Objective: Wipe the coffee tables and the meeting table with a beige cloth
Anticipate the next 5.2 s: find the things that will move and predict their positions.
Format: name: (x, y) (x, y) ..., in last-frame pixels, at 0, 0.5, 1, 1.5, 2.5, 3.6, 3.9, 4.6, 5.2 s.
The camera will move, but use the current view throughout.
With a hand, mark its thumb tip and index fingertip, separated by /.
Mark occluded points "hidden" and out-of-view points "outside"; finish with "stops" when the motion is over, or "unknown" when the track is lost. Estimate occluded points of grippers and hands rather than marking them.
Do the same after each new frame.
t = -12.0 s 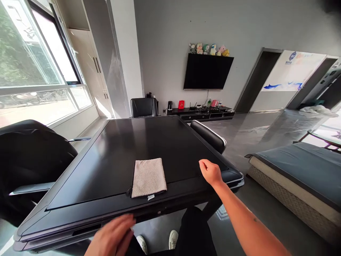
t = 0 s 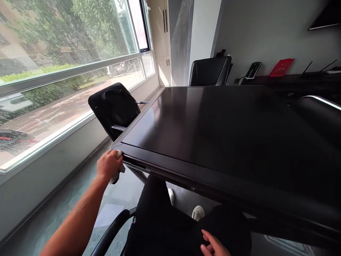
beige cloth: (118, 165) (177, 179) (126, 168) (183, 180) (191, 183) (212, 191) (196, 194) (271, 220) (230, 209)
left hand: (120, 156)/(120, 155) (178, 182)/(180, 182) (128, 160)/(128, 159) (183, 185)/(184, 182) (190, 187)/(192, 186) (215, 194)/(214, 195) (199, 187)/(199, 185) (276, 215)/(269, 213) (237, 202)/(238, 199)

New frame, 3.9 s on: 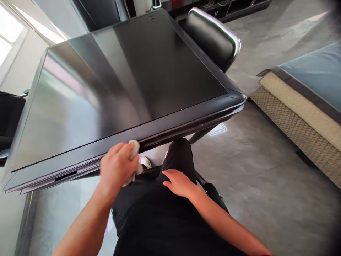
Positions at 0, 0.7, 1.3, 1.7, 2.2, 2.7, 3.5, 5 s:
beige cloth: (133, 158) (182, 136) (157, 150) (209, 129) (247, 101) (180, 107) (104, 92) (129, 131)
left hand: (132, 152)/(133, 149) (183, 131)/(181, 132) (159, 141)/(161, 138) (219, 117)/(216, 118) (254, 79)/(248, 76) (178, 80)/(173, 78) (94, 90)/(94, 53) (133, 141)/(137, 119)

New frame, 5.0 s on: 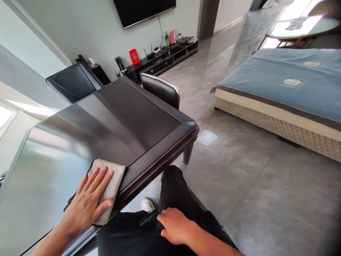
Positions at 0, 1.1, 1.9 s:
beige cloth: (105, 188) (161, 121) (175, 127)
left hand: (112, 196)/(112, 171) (175, 119)/(173, 110) (186, 127)/(191, 119)

